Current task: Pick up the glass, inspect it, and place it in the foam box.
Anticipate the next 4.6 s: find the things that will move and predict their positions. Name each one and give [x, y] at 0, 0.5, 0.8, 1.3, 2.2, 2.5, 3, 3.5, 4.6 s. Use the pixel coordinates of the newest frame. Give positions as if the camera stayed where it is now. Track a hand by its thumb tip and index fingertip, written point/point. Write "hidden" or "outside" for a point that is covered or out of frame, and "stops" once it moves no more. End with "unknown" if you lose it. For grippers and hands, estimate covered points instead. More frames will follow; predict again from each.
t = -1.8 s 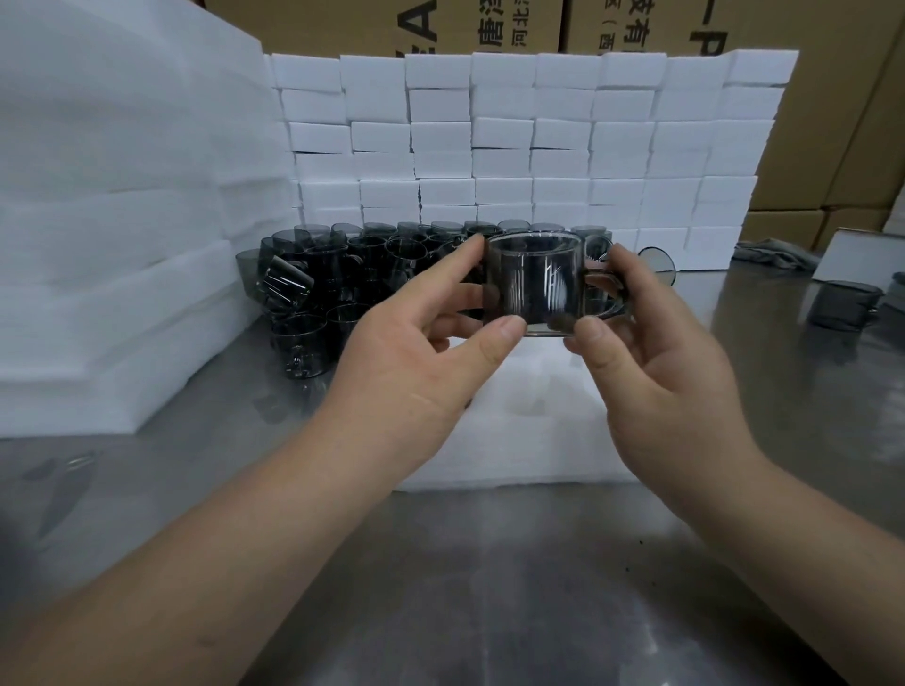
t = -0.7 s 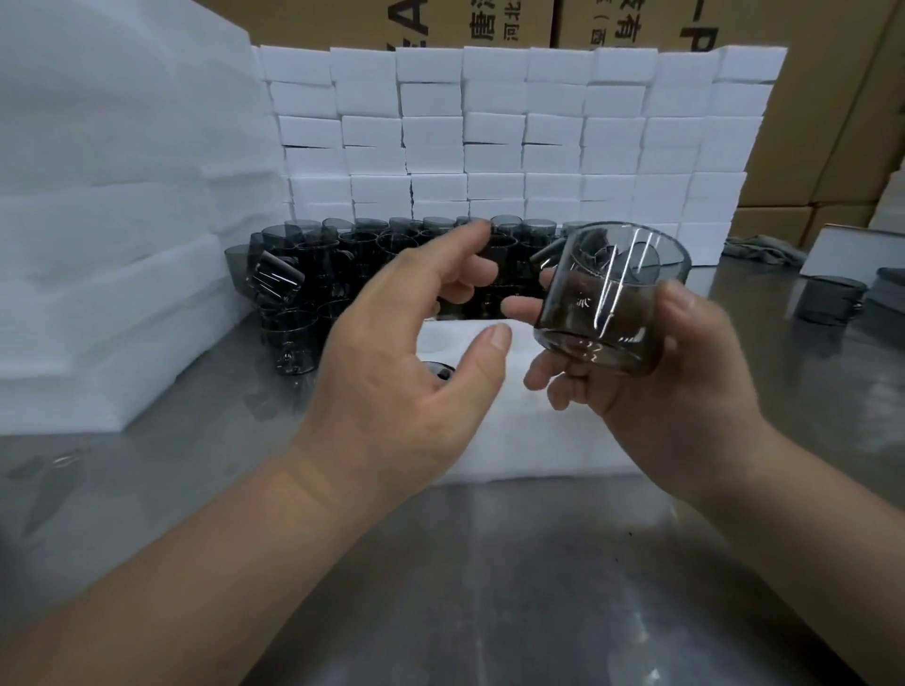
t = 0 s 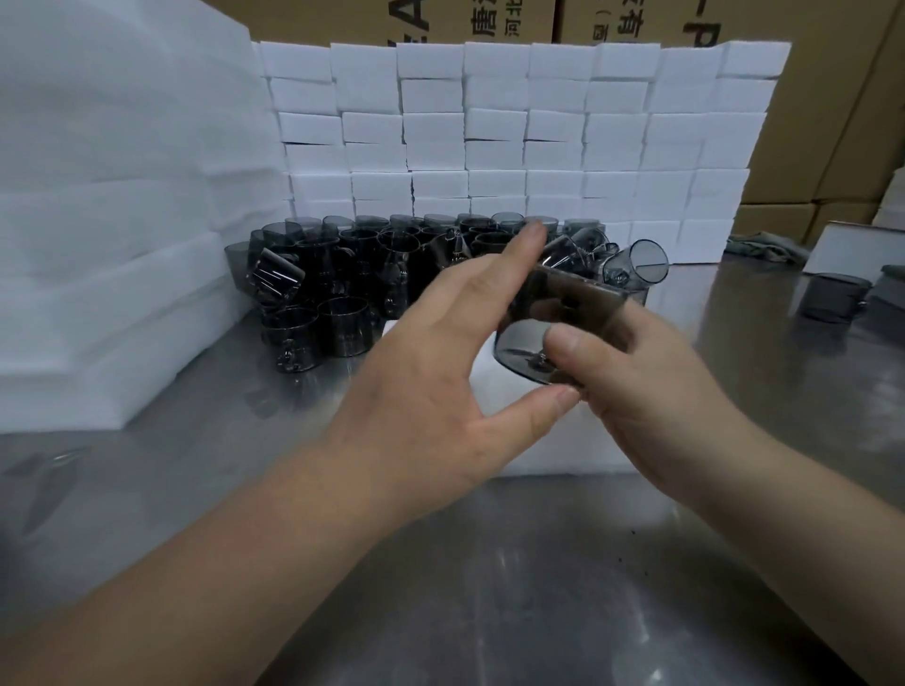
smoky gray glass mug: [560, 325] [516, 311] [506, 331] [518, 347] [522, 358] [523, 361] [524, 363] [524, 366] [523, 371]
left hand: [586, 384]/[557, 205] [537, 364]/[504, 302] [525, 377]/[497, 307] [532, 383]/[503, 302] [542, 389]/[509, 310] [539, 386]/[506, 291] [534, 384]/[504, 300] [529, 384]/[503, 307] [529, 380]/[500, 358]
right hand: [540, 346]/[513, 284] [615, 277]/[585, 259] [578, 310]/[554, 284] [567, 352]/[534, 292] [561, 308]/[540, 343] [557, 319]/[534, 334] [554, 321]/[546, 362] [551, 324]/[544, 363] [551, 332]/[546, 355]

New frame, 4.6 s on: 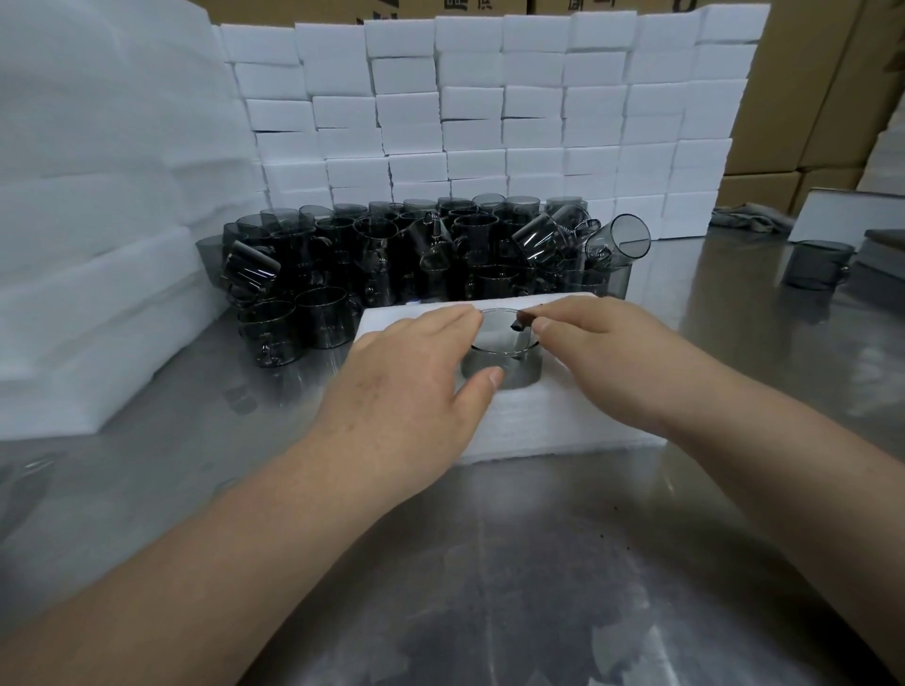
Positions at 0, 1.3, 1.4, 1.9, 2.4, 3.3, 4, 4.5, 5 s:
smoky gray glass mug: [325, 317] [325, 317] [325, 317] [325, 317] [325, 317] hidden hidden [469, 263] [490, 291]
left hand: [505, 361]/[477, 340] [527, 402]/[486, 361] [527, 401]/[488, 368] [525, 401]/[489, 368] [523, 383]/[504, 347] [412, 259]/[431, 262] [360, 252]/[365, 255] [459, 241]/[454, 232] [513, 283]/[474, 235]
right hand: [528, 311]/[525, 336] [523, 344]/[504, 345] [525, 347]/[513, 350] [522, 343]/[506, 339] [519, 330]/[503, 313] [514, 331]/[501, 322] [514, 334]/[498, 324] [515, 310]/[527, 245] [479, 336]/[501, 240]

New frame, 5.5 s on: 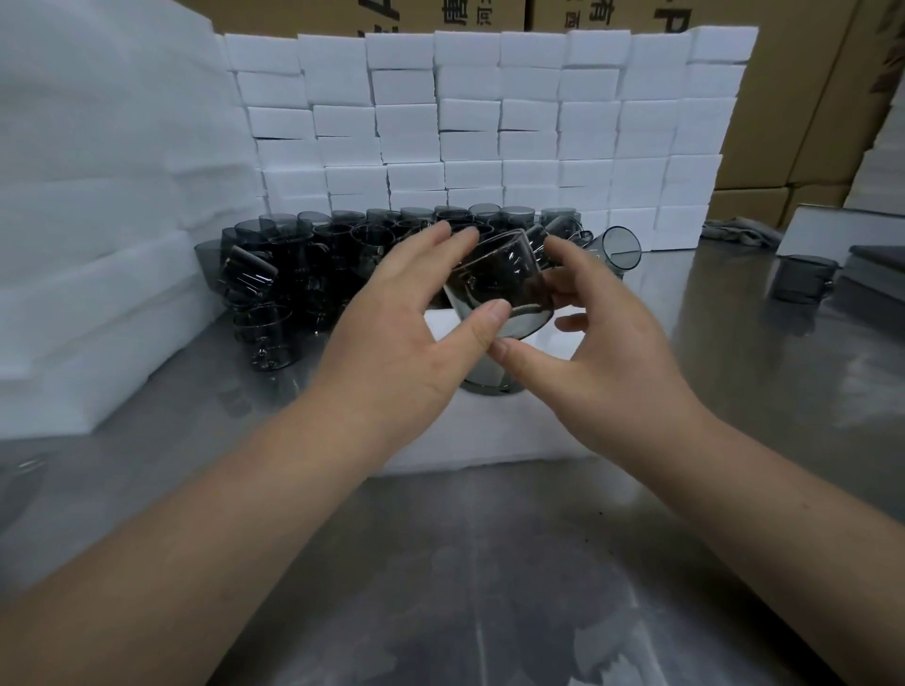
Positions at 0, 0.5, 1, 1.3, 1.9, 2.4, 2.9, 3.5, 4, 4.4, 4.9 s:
smoky gray glass mug: [499, 287] [496, 287] [470, 288] [465, 289] [486, 304] [495, 309] [504, 302] [516, 287] [508, 303] [491, 299] [496, 262]
left hand: [501, 301]/[483, 221] [529, 314]/[465, 219] [479, 279]/[418, 214] [464, 280]/[427, 215] [460, 294]/[464, 221] [469, 301]/[477, 225] [456, 292]/[482, 239] [503, 272]/[471, 242] [530, 300]/[454, 233] [527, 279]/[448, 243] [476, 269]/[479, 244]
right hand: [476, 338]/[524, 233] [477, 341]/[531, 226] [520, 293]/[525, 283] [550, 264]/[551, 309] [546, 278]/[531, 236] [529, 286]/[500, 325] [543, 270]/[524, 302] [577, 245]/[568, 285] [572, 252]/[554, 272] [591, 238]/[560, 278] [533, 254]/[490, 273]

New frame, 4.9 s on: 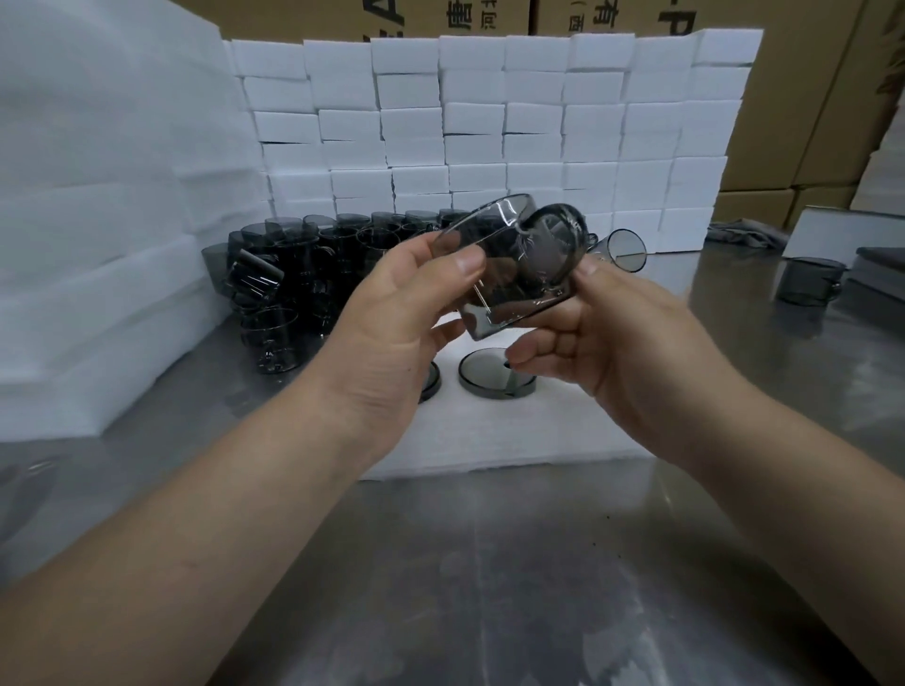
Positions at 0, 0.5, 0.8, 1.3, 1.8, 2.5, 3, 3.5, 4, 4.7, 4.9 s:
smoky gray glass mug: [503, 266] [531, 251] [544, 258] [504, 260] [490, 277] [557, 260] [536, 296] [481, 295] [465, 286] [554, 311] [602, 275]
left hand: [485, 273]/[486, 248] [472, 244]/[482, 229] [516, 259]/[503, 252] [448, 244]/[457, 268] [433, 261]/[437, 287] [512, 265]/[530, 205] [527, 288]/[508, 230] [549, 304]/[448, 206] [545, 304]/[440, 216] [549, 364]/[509, 238] [531, 360]/[494, 279]
right hand: [540, 258]/[497, 277] [573, 252]/[536, 252] [547, 270]/[565, 234] [541, 279]/[529, 255] [535, 307]/[517, 252] [563, 246]/[547, 227] [567, 248]/[482, 284] [524, 290]/[532, 232] [538, 271]/[549, 241] [508, 297]/[539, 225] [575, 256]/[593, 200]

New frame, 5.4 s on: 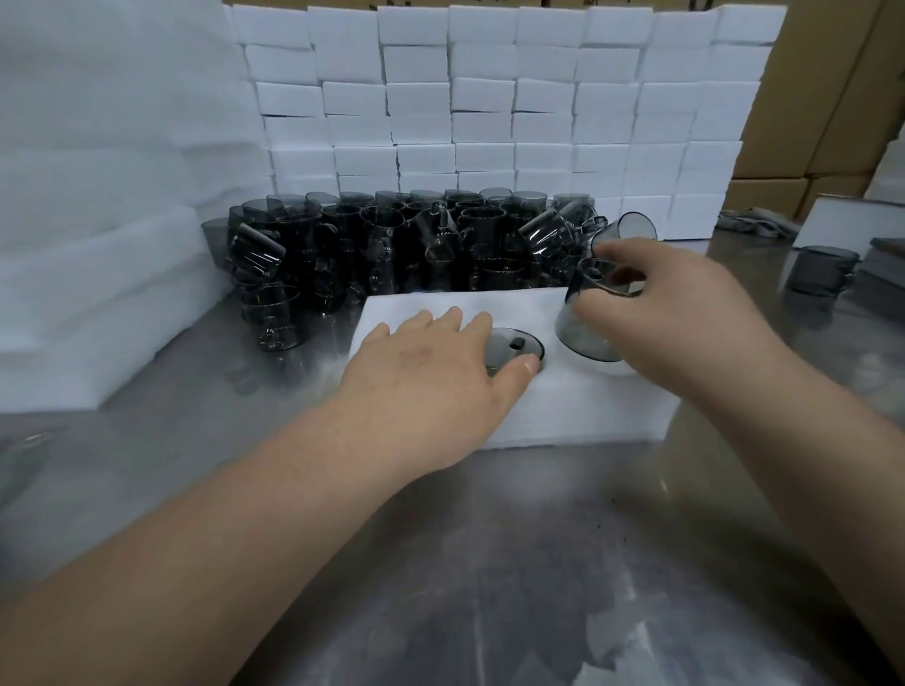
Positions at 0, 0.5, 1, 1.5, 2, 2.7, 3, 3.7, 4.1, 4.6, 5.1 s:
smoky gray glass mug: [601, 310] [598, 321] [599, 322] [600, 324] [598, 325] [598, 327] [597, 328] [595, 338] [592, 339] [589, 344] [583, 348]
left hand: [535, 354]/[496, 315] [528, 349]/[476, 331] stops
right hand: [579, 287]/[577, 232] [567, 310]/[567, 261] [566, 312]/[567, 268] [561, 317]/[581, 274] [559, 316]/[584, 275] [547, 316]/[586, 280] [542, 324]/[587, 284] [609, 236]/[595, 247] [568, 297]/[554, 267] [560, 311]/[546, 280] [558, 328]/[559, 326]

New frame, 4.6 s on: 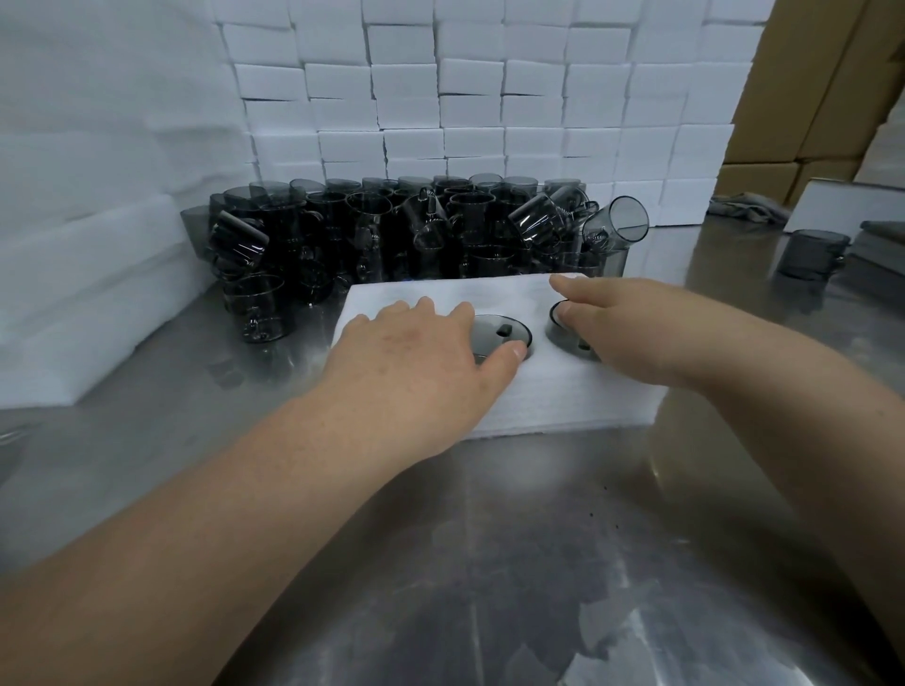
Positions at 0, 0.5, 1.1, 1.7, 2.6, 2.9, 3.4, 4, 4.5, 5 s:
smoky gray glass mug: [239, 239] [239, 239] [239, 239] [239, 239] [263, 196] [415, 154] [492, 247] [502, 243] [513, 241] [489, 226]
left hand: [523, 342]/[475, 317] [522, 338]/[472, 317] [521, 338]/[470, 322] [255, 290]/[218, 248] [258, 198]/[265, 209] [393, 165]/[392, 171] [441, 228]/[443, 220] [453, 251]/[454, 226] [539, 311]/[469, 175] [523, 299]/[468, 202]
right hand: [551, 297]/[538, 265] [550, 315]/[551, 313] [525, 308]/[520, 283] [533, 280]/[520, 300] [523, 288]/[521, 283] [537, 267]/[537, 227] [484, 334]/[490, 192] [480, 333]/[546, 144] [498, 311]/[551, 144] [498, 307]/[568, 122]

